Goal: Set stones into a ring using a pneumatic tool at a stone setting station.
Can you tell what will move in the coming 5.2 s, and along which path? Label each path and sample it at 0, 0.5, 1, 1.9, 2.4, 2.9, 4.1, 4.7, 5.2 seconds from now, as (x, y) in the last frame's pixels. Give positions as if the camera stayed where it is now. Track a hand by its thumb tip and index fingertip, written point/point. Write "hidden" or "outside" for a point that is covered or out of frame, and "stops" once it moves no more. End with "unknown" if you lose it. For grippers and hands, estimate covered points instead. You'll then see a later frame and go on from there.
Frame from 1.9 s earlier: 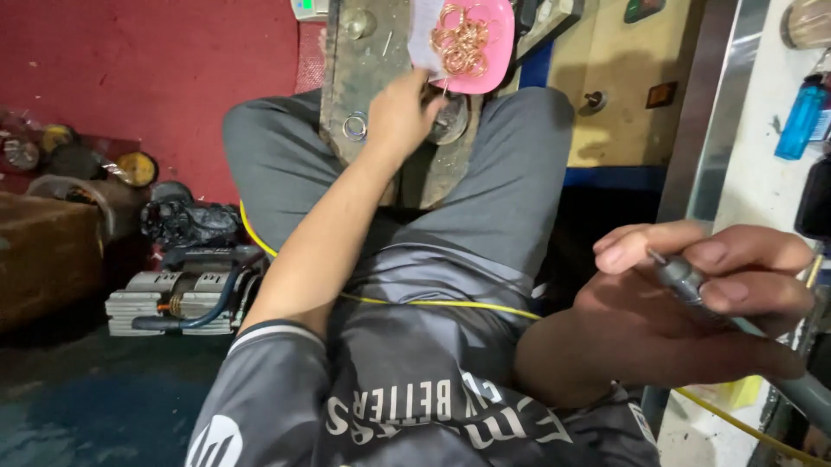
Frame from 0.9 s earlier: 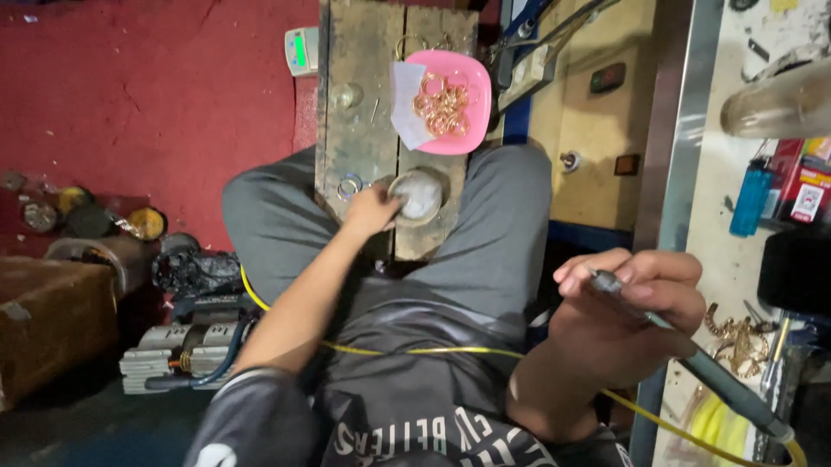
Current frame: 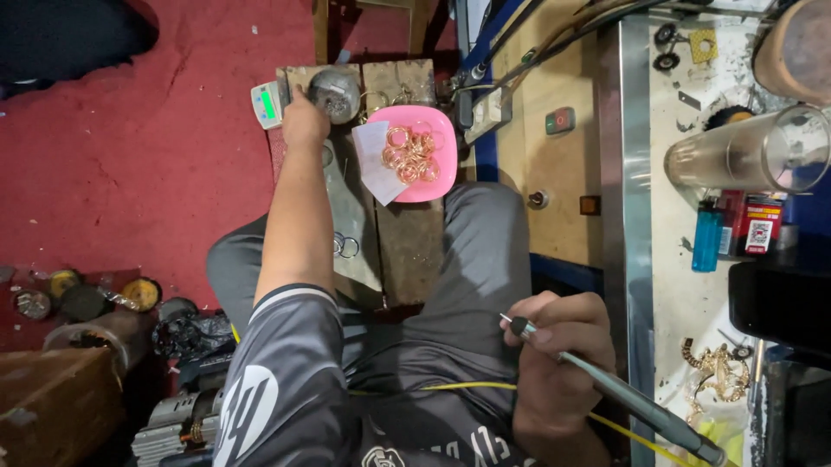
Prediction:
grey pneumatic setting handpiece: (608, 383) (614, 404) (634, 462) (535, 449) outside outside outside outside outside
pink bowl of gold rings with paper slip: (412, 153) (412, 153) (406, 212) (398, 254) stops
blue and rose-gold bangle: (338, 241) (338, 241) (338, 241) (338, 246) (343, 256) (349, 266) outside outside outside
left hand: (314, 110)/(295, 86) (405, 198)/(394, 199) (384, 240)/(375, 240) (344, 264)/(342, 255) (346, 277)/(352, 262) (345, 282)/(348, 278) outside outside outside
right hand: (565, 355)/(534, 347) (597, 402)/(554, 358) outside/(594, 407) outside/(522, 423) outside outside outside outside outside

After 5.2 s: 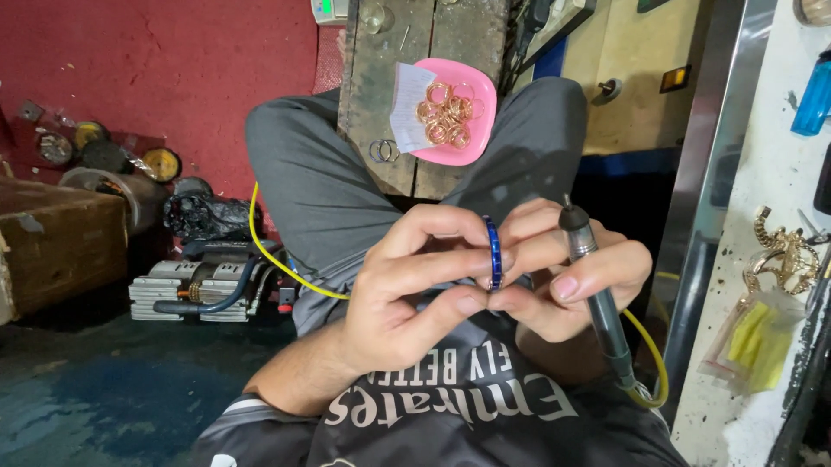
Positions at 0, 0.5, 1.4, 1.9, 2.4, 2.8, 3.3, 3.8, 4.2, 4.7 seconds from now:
grey pneumatic setting handpiece: (599, 298) (607, 284) (655, 340) (647, 336) (638, 342) (639, 353) (629, 341) stops
blue and rose-gold bangle: (495, 253) (451, 236) (481, 255) (478, 258) (488, 264) (494, 272) (492, 270) (489, 269) stops
left hand: (474, 293)/(491, 264) (468, 282)/(462, 267) (494, 287)/(492, 273) (503, 308)/(475, 237) (503, 316)/(484, 234) (504, 317)/(491, 240) (502, 315)/(485, 239) (502, 313)/(479, 238) (498, 313)/(474, 241) (500, 310)/(472, 242)
right hand: (500, 301)/(570, 281) (561, 288)/(597, 264) (619, 355)/(580, 330) (615, 343)/(560, 309) (592, 340)/(558, 316) (593, 344)/(559, 326) (606, 338)/(561, 324) (605, 342)/(560, 321) (599, 336)/(555, 318) (602, 336)/(558, 310)

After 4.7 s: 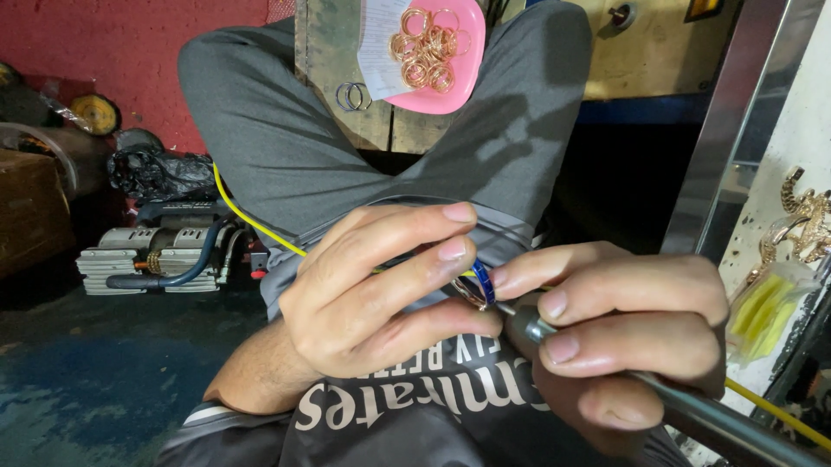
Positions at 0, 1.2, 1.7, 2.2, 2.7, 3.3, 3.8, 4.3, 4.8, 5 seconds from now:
left hand: (493, 325)/(459, 251) (489, 309)/(448, 253) (488, 309)/(447, 254) (491, 305)/(449, 253) (490, 307)/(446, 253) (486, 302)/(446, 247) (485, 307)/(445, 243) (480, 306)/(441, 244) (476, 299)/(429, 265) (475, 297)/(428, 263)
right hand: (639, 402)/(570, 340) (626, 399)/(565, 331) (628, 401)/(558, 327) (633, 393)/(561, 320) (631, 394)/(558, 321) (633, 394)/(558, 320) (628, 389)/(547, 321) (627, 386)/(543, 324) (627, 406)/(545, 332) (630, 392)/(549, 328)

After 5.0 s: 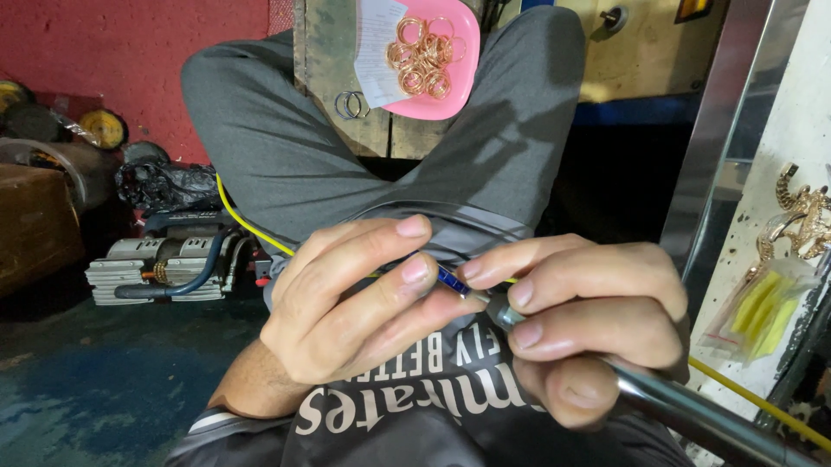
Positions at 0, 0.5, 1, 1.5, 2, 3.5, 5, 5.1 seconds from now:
grey pneumatic setting handpiece: (636, 387) (633, 387) (632, 380) (635, 379) (638, 371) (647, 378) (658, 384) (657, 385)
left hand: (467, 299)/(417, 266) (463, 298)/(419, 266) (469, 293)/(423, 264) (471, 293)/(424, 262) (473, 304)/(425, 250) (477, 321)/(442, 243) (482, 300)/(430, 242) (480, 301)/(427, 244)

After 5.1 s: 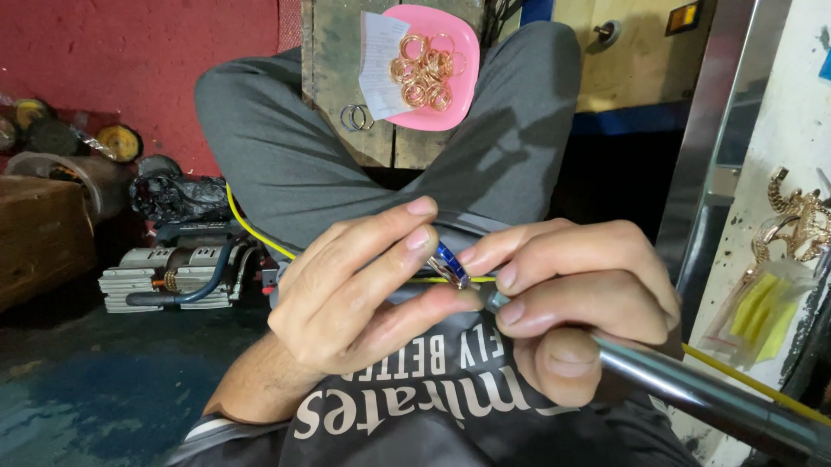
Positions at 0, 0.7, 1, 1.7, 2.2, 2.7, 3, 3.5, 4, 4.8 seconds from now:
grey pneumatic setting handpiece: (636, 363) (623, 350) (671, 344) (668, 437) (633, 436) (616, 432) (610, 428) (602, 415) stops
blue and rose-gold bangle: (448, 265) (444, 260) (443, 260) (422, 275) (423, 298) (416, 296) (415, 296) (413, 293) (413, 288) (422, 274)
left hand: (476, 298)/(424, 240) (474, 293)/(421, 234) (462, 321)/(405, 249) (467, 310)/(428, 284) (474, 321)/(443, 313) (472, 322)/(447, 310) (466, 321)/(441, 305) (463, 315)/(440, 300) stops
right hand: (581, 355)/(514, 312) (573, 337)/(509, 305) (654, 360)/(569, 296) (629, 454)/(554, 339) (592, 452)/(549, 364) (578, 448)/(538, 361) (572, 440)/(537, 360) (571, 430)/(532, 353) (567, 432)/(531, 357) (556, 420)/(528, 352)

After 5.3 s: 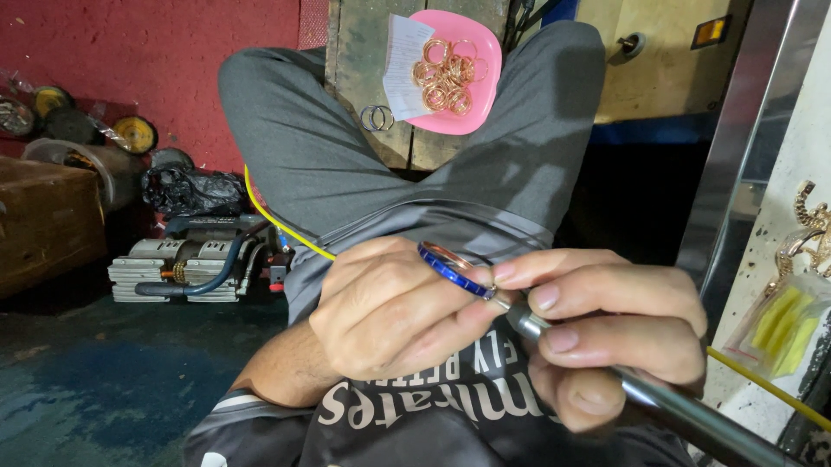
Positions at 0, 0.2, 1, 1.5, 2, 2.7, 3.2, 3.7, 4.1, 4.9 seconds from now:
grey pneumatic setting handpiece: (649, 394) (643, 393) (645, 382) (650, 385) (650, 384) (669, 379) (667, 382) (661, 376) stops
blue and rose-gold bangle: (457, 270) (454, 272) (451, 267) (450, 263) (450, 260) (459, 255) (464, 252) (471, 249) (478, 250) (482, 251)
left hand: (496, 301)/(478, 288) (496, 299)/(473, 287) (494, 294)/(471, 287) (495, 289)/(470, 276) (492, 283)/(469, 275) (493, 285)/(474, 272) (493, 290)/(481, 266) (494, 294)/(483, 267) (493, 296)/(485, 270) (488, 299)/(484, 270)
right hand: (613, 401)/(572, 336) (611, 401)/(568, 337) (609, 384)/(570, 323) (606, 372)/(569, 320) (601, 371)/(557, 320) (622, 367)/(570, 315) (620, 366)/(567, 319) (613, 362)/(567, 318) (614, 360)/(565, 318) (610, 368)/(563, 321)

